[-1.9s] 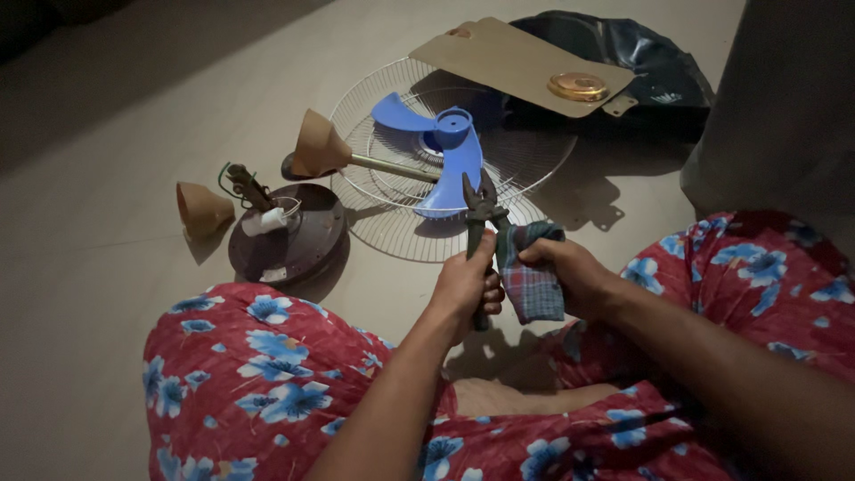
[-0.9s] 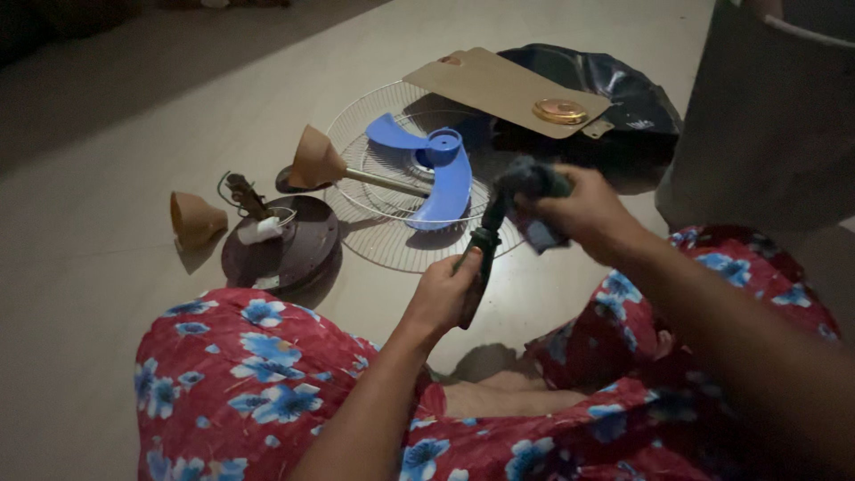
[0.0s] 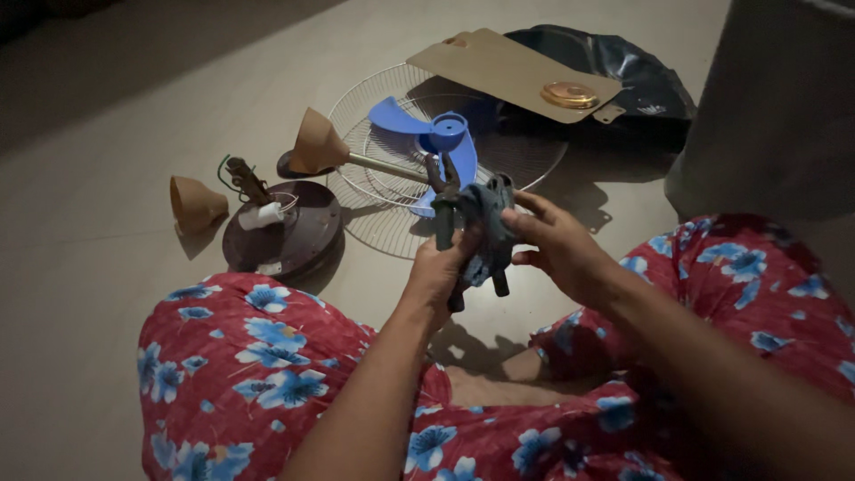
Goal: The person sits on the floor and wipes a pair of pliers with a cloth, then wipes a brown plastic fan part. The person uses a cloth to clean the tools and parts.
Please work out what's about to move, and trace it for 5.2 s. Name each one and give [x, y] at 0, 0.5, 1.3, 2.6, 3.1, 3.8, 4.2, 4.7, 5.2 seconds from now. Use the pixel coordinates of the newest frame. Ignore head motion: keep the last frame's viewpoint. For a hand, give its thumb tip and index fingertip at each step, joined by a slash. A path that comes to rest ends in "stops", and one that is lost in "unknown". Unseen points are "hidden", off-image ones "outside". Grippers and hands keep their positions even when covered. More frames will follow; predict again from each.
green-handled pliers: [448, 220] [447, 225] [451, 219] [485, 232] [491, 238] [461, 224] [476, 230] stops
dark plaid cloth: [489, 227] [495, 237] [545, 159] [534, 183] [550, 190] [577, 187] [554, 223] [578, 171] [579, 181]
left hand: [478, 227]/[478, 237] [476, 225]/[476, 244] [435, 204]/[457, 237] [473, 224]/[473, 266] [493, 243]/[472, 272] [474, 230]/[459, 246] [485, 243]/[468, 257] [480, 238]/[458, 250] [490, 245]/[464, 252]
right hand: [513, 215]/[503, 203] [519, 231]/[520, 213] [571, 181]/[560, 133] [516, 175]/[518, 170] [540, 181]/[534, 183] [570, 174]/[570, 168] [541, 222]/[537, 220] [569, 184]/[564, 174] [577, 187]/[572, 173]

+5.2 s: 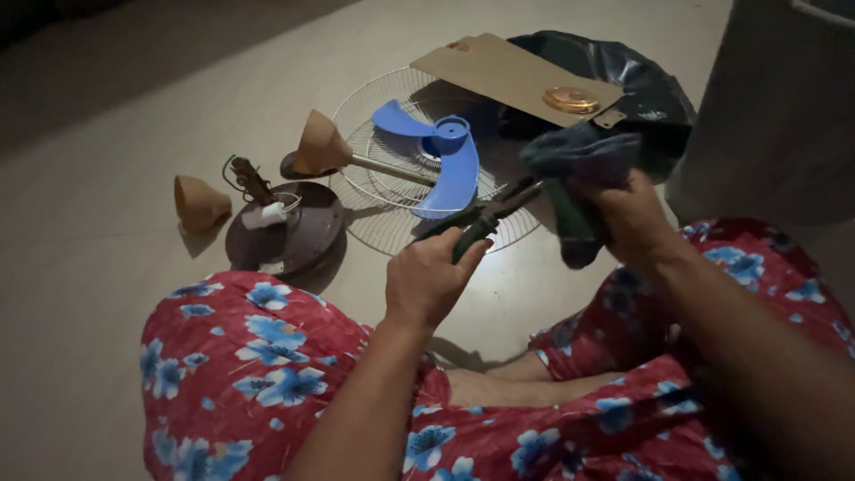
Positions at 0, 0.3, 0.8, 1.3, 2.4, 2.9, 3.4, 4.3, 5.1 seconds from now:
green-handled pliers: [474, 226] [475, 230] [479, 226] [490, 244] [480, 247] [485, 244] [485, 241] [453, 226] [469, 215]
dark plaid cloth: [578, 180] [566, 226] [601, 177] [568, 202] [548, 225] [549, 226] [557, 227] [557, 215] [558, 234]
left hand: [489, 243]/[463, 249] [493, 247]/[463, 251] [495, 247]/[475, 250] [499, 258]/[477, 278] [499, 268]/[465, 272] [503, 265]/[469, 270] [502, 263]/[468, 268] [469, 255]/[447, 254] [470, 223]/[466, 228]
right hand: [576, 186]/[571, 172] [558, 238]/[551, 226] [602, 187]/[590, 169] [564, 210]/[565, 199] [545, 243]/[538, 233] [545, 242]/[544, 240] [549, 236]/[542, 241] [575, 225]/[553, 196] [562, 237]/[552, 235]

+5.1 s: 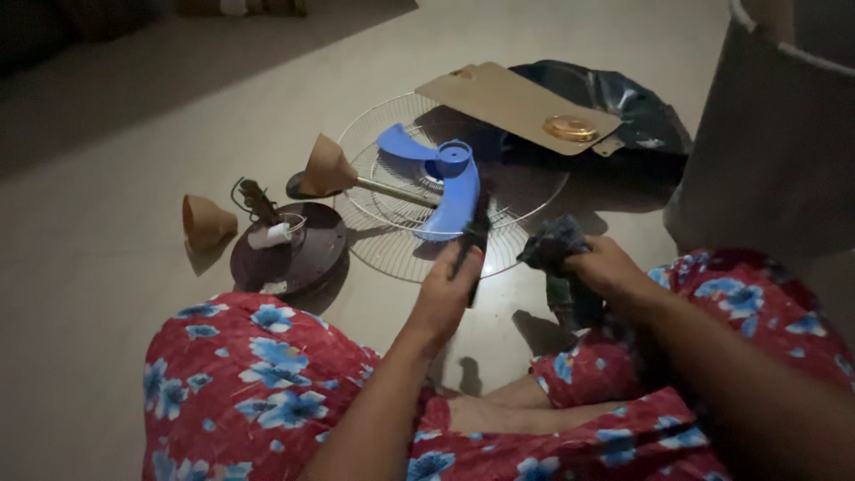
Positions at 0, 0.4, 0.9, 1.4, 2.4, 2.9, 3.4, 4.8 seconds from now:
green-handled pliers: [474, 240] [458, 238] [469, 270] [485, 289] [479, 281] [499, 280] [487, 271] [500, 279]
dark plaid cloth: [561, 259] [556, 259] [486, 239] [494, 257] [508, 249] [556, 242] [575, 220] [542, 237]
left hand: [475, 248]/[471, 252] [434, 230]/[470, 247] [492, 274]/[497, 270] [505, 282]/[508, 280] [471, 244]/[500, 273] [504, 280]/[505, 293] [498, 279]/[496, 284] [480, 273]/[515, 283]
right hand: [565, 262]/[555, 260] [561, 264]/[553, 260] [526, 234]/[499, 214] [512, 258]/[477, 247] [544, 249]/[511, 217] [546, 238]/[542, 227] [554, 226]/[556, 218] [546, 241]/[543, 219]

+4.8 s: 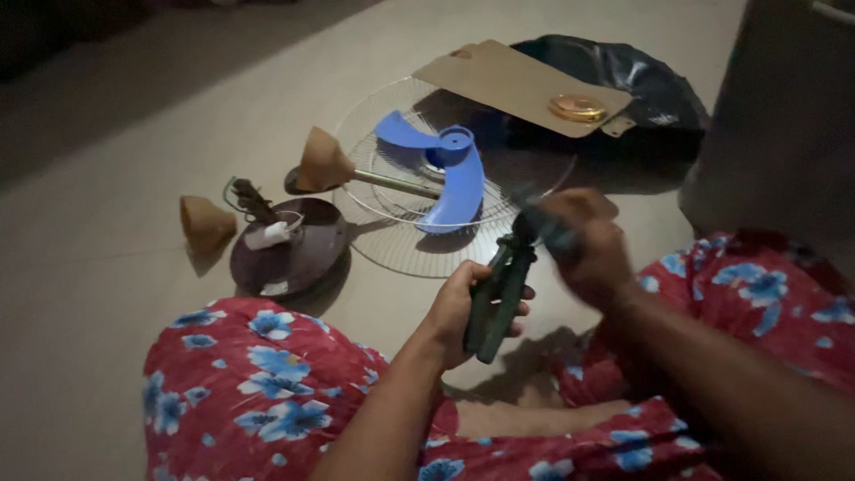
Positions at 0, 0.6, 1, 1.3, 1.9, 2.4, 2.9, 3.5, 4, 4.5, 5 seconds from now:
green-handled pliers: [505, 274] [492, 264] [495, 285] [514, 265] [473, 268] [462, 264] [475, 262] [477, 284] [475, 266] [461, 264] [454, 267]
dark plaid cloth: [548, 227] [535, 233] [512, 258] [569, 210] [536, 273] [476, 329] [493, 294] [487, 271] [507, 263] [510, 255] [497, 292]
left hand: [483, 268]/[521, 277] [482, 253]/[504, 261] [489, 256]/[509, 268] [500, 263]/[516, 274] [462, 247]/[479, 264] [424, 236]/[480, 257] [452, 242]/[486, 268] [452, 242]/[483, 261] [445, 244]/[477, 264] [424, 231]/[486, 253] [449, 234]/[476, 241]
right hand: [552, 231]/[548, 209] [548, 240]/[523, 206] [549, 250]/[519, 220] [558, 216]/[553, 205] [538, 269]/[516, 262] [503, 336]/[457, 307] [517, 303]/[480, 274] [518, 304]/[478, 254] [513, 275]/[496, 232] [514, 268]/[502, 230] [517, 297]/[480, 262]

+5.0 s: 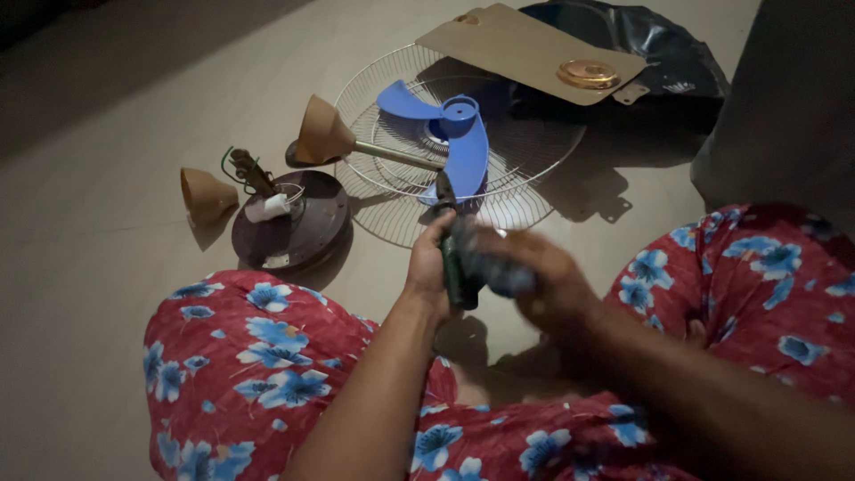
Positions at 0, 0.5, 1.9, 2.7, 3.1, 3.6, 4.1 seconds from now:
green-handled pliers: [454, 243] [446, 234] [450, 238] [461, 244] [483, 232] [490, 245] [474, 226]
dark plaid cloth: [497, 267] [501, 297] [527, 254] [472, 228] [523, 225] [531, 231] [523, 222]
left hand: [449, 210]/[477, 217] [416, 208]/[466, 211] [424, 207]/[470, 216] [430, 203]/[467, 216] [455, 194]/[492, 229] [506, 226]/[501, 245] [504, 247]/[483, 229]
right hand: [518, 272]/[480, 237] [505, 307]/[467, 286] [503, 256]/[492, 234] [505, 246]/[467, 206] [527, 241]/[513, 198] [536, 219]/[522, 197] [533, 213]/[527, 190]

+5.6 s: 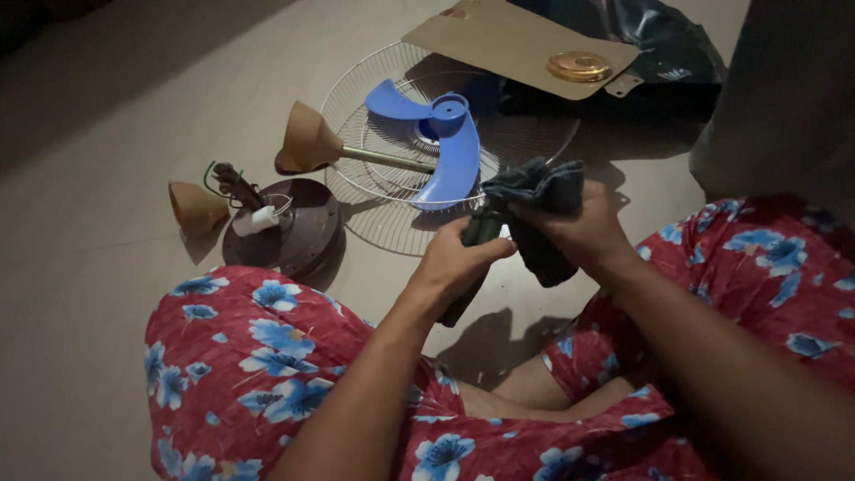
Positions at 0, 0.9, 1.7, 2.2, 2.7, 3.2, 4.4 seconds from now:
green-handled pliers: [478, 238] [472, 232] [481, 244] [486, 246] [461, 239] [465, 241] [450, 227]
dark plaid cloth: [537, 210] [533, 201] [498, 202] [523, 202] [516, 244] [481, 304] [496, 313]
left hand: [504, 246]/[494, 243] [462, 210]/[491, 224] [465, 213]/[499, 233] [467, 219]/[502, 239] [444, 204]/[479, 227] [421, 198]/[482, 224] [391, 188]/[467, 199]
right hand: [522, 211]/[522, 201] [522, 209]/[521, 183] [518, 210]/[498, 168] [537, 215]/[512, 172] [519, 241]/[508, 243] [501, 310]/[469, 296] [523, 321]/[469, 297]

